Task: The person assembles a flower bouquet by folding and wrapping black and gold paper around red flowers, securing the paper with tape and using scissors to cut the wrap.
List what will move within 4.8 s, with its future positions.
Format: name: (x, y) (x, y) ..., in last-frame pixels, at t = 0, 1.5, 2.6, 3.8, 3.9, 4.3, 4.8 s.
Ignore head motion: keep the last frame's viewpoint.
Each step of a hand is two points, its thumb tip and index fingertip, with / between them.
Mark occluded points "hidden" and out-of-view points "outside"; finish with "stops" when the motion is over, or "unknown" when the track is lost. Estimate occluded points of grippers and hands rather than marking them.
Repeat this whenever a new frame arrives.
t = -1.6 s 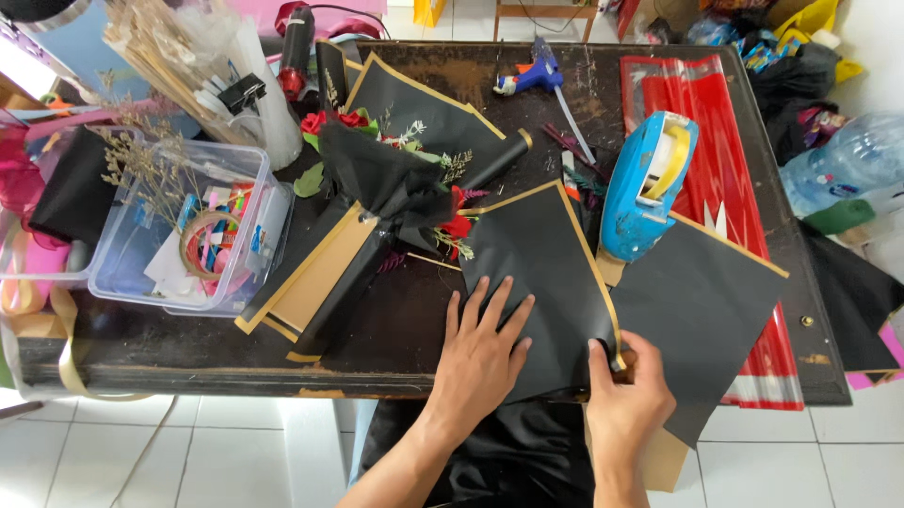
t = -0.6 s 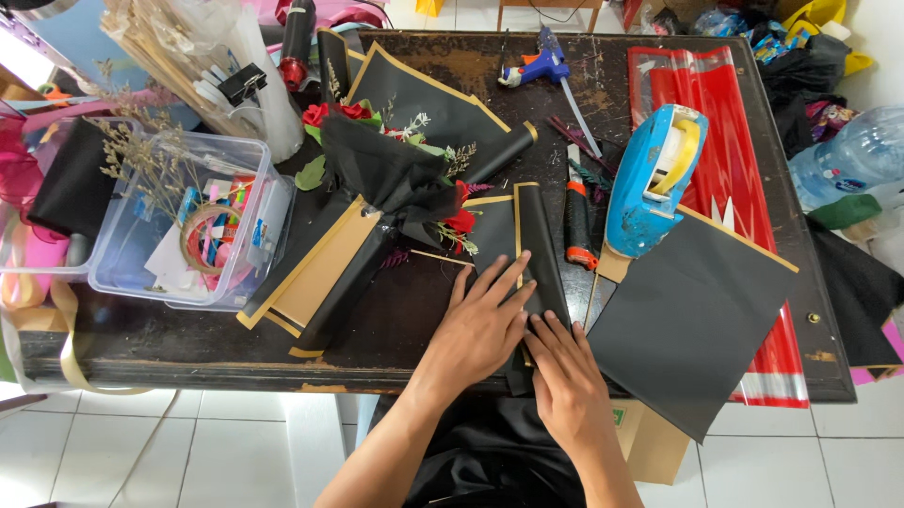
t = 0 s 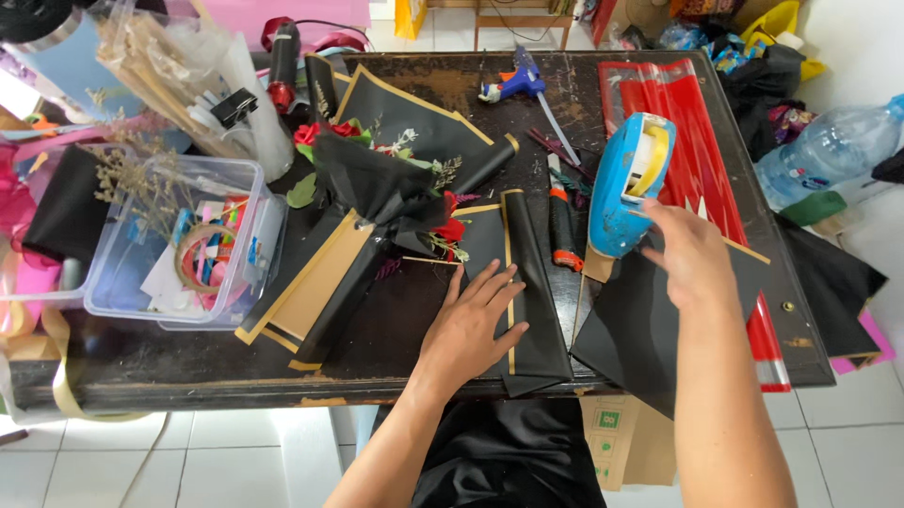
black gold-edged paper sheet: (517, 285) (506, 281) (513, 277) (525, 289) (519, 286) (537, 282) (544, 259)
red flower bouquet in black wrap: (364, 206) (364, 206) (364, 206) (364, 206) (364, 206) (342, 220) (421, 273)
left hand: (526, 326)/(522, 286) (527, 364)/(515, 279) (528, 369)/(516, 278) (398, 289)/(360, 243) (378, 285)/(305, 216) (372, 297)/(286, 238) (445, 355)/(380, 291)
right hand: (645, 201)/(649, 210) (507, 314)/(533, 323) (528, 325)/(548, 318) (538, 332)/(552, 329) (532, 322)/(549, 321) (509, 319)/(528, 295) (470, 329)/(478, 322)

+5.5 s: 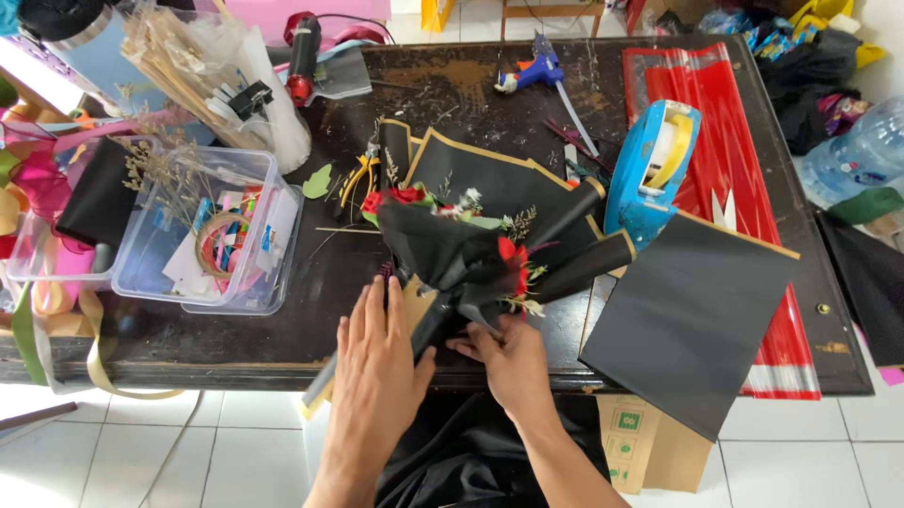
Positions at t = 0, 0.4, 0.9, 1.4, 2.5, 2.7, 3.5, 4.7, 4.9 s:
black gold-edged paper sheet: (568, 274) (566, 277) (567, 286) (566, 297) (548, 265) (543, 263) (541, 236) (594, 279) (593, 269)
red flower bouquet in black wrap: (441, 262) (442, 264) (441, 266) (440, 266) (437, 264) (432, 258) (411, 246) (392, 234) (392, 234)
left hand: (429, 352)/(394, 281) (441, 329)/(413, 302) (446, 334)/(413, 307) (448, 321)/(412, 302) (434, 328)/(394, 290) (432, 325)/(393, 287) (433, 330)/(392, 272) (520, 341)/(522, 332) (516, 341)/(504, 329)
right hand: (469, 324)/(463, 325) (463, 324)/(488, 343) (459, 318)/(457, 323) (471, 334)/(454, 316) (574, 270)/(584, 278) (562, 223)/(575, 234) (439, 294)/(446, 298) (551, 341)/(552, 336) (548, 340)/(550, 333)

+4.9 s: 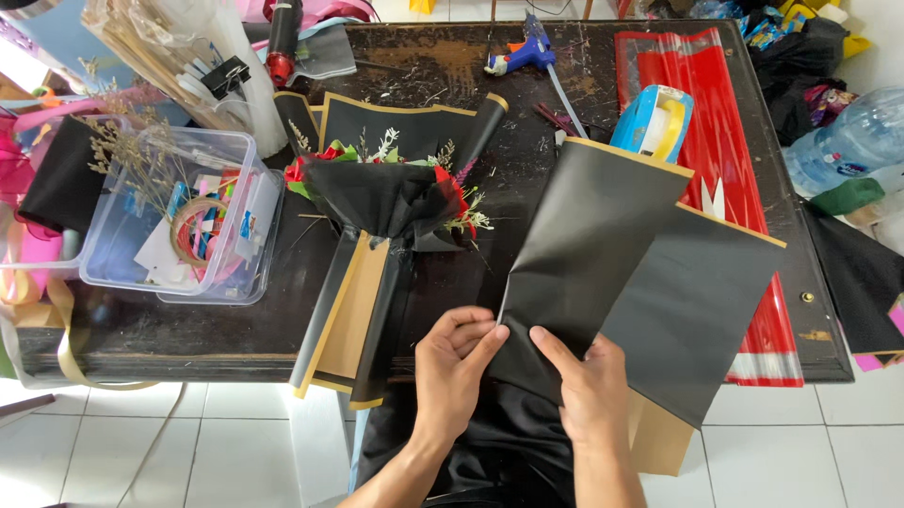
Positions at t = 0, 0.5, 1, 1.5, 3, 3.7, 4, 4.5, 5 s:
black gold-edged paper sheet: (582, 257) (604, 252) (669, 288) (612, 278) (577, 276) (577, 290) (544, 270) (513, 268) (525, 269)
left hand: (504, 329)/(491, 318) (511, 343)/(501, 334) (528, 369)/(521, 367) (529, 377)/(514, 366) (530, 371)/(526, 374) (515, 378)/(518, 372) (492, 366)/(497, 364) (468, 364)/(477, 359) (476, 369)/(483, 368)
right hand: (536, 329)/(539, 321) (527, 341)/(534, 316) (539, 359)/(544, 360) (529, 366)/(541, 348) (531, 368)/(534, 371) (549, 380)/(551, 327) (576, 299)/(573, 285) (669, 169)/(652, 185) (649, 170)/(658, 180)

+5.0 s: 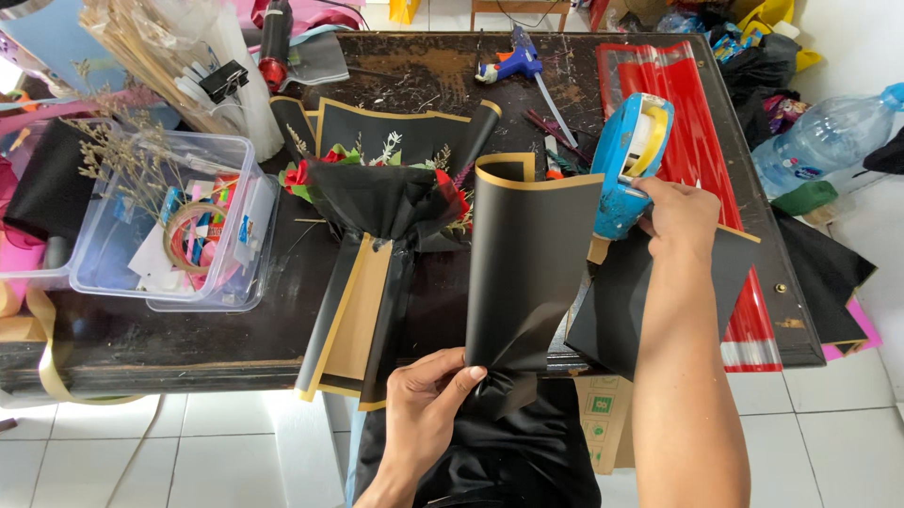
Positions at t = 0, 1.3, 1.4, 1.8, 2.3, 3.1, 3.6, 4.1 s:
black gold-edged paper sheet: (525, 268) (499, 256) (501, 257) (537, 253) (508, 249) (603, 298) (677, 299) (624, 291)
left hand: (481, 367)/(487, 366) (470, 347)/(480, 341) (474, 346)/(482, 333) (496, 354)/(492, 377) (488, 360)/(497, 347) (511, 414)/(502, 407) (500, 395)/(495, 398) (531, 393)/(506, 367)
right hand: (634, 173)/(642, 183) (623, 268)/(630, 263) (581, 327)/(582, 323) (509, 376)/(513, 380) (488, 365)/(520, 370) (511, 416)/(528, 383) (517, 398)/(530, 386) (520, 360)/(521, 356)

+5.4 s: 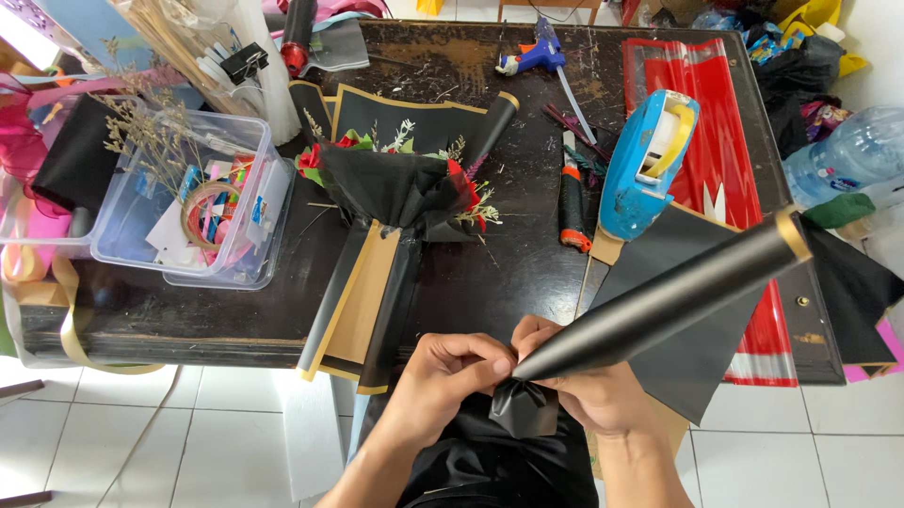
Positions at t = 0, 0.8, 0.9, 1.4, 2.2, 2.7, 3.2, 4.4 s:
black gold-edged paper sheet: (650, 308) (568, 249) (591, 247) (511, 283) (461, 341) (455, 363) (589, 224) (571, 216)
red flower bouquet in black wrap: (387, 207) (387, 207) (387, 207) (387, 207) (387, 207) (387, 207) (387, 207) (428, 227)
left hand: (510, 363)/(513, 374) (510, 362)/(512, 360) (498, 361)/(510, 356) (507, 380)/(485, 369) (401, 323)/(394, 309) (378, 333)/(380, 325) (410, 296)/(372, 244) (461, 308)/(393, 255)
right hand: (531, 370)/(523, 362) (522, 359)/(522, 346) (519, 358)/(519, 341) (496, 372)/(514, 380) (504, 423)/(510, 419) (500, 437)/(500, 436) (498, 314)/(505, 283) (488, 295)/(502, 292)

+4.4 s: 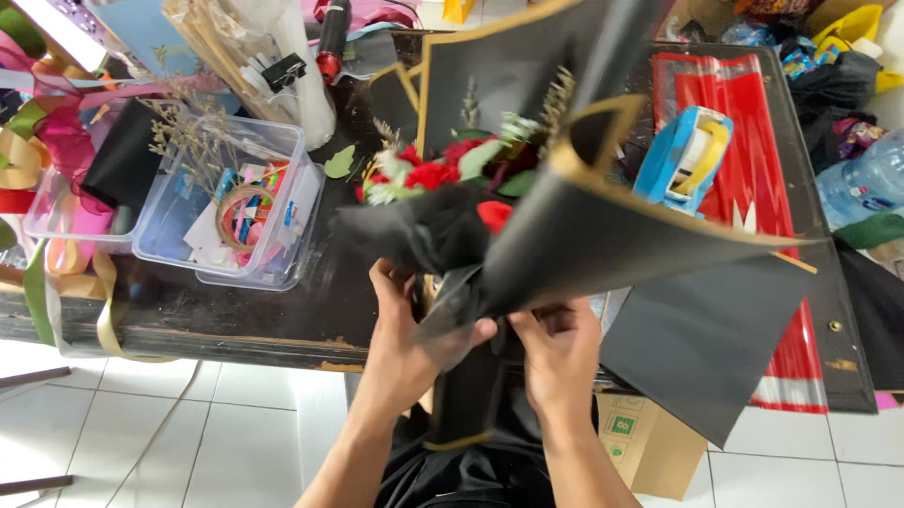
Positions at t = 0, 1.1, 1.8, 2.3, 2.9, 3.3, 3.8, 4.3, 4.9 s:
black gold-edged paper sheet: (600, 233) (506, 291) (675, 260) (478, 218) (412, 234) (416, 228) (383, 222) (373, 219) (462, 195)
red flower bouquet in black wrap: (459, 240) (462, 255) (480, 262) (500, 305) (543, 252) (542, 249) (532, 248) (518, 248) (541, 253)
left hand: (488, 322)/(423, 266) (523, 336)/(472, 282) (522, 341)/(458, 275) (493, 327)/(509, 309) (497, 320)/(461, 315) (499, 325)/(493, 308) (512, 325)/(493, 314) (507, 317)/(473, 267) (498, 330)/(465, 311)
right hand: (513, 308)/(527, 305) (543, 331)/(537, 312) (548, 325)/(552, 319) (551, 314)/(548, 308) (558, 325)/(590, 296) (540, 322)/(587, 307) (531, 325)/(585, 318) (564, 336)/(570, 313) (494, 325)/(498, 336)

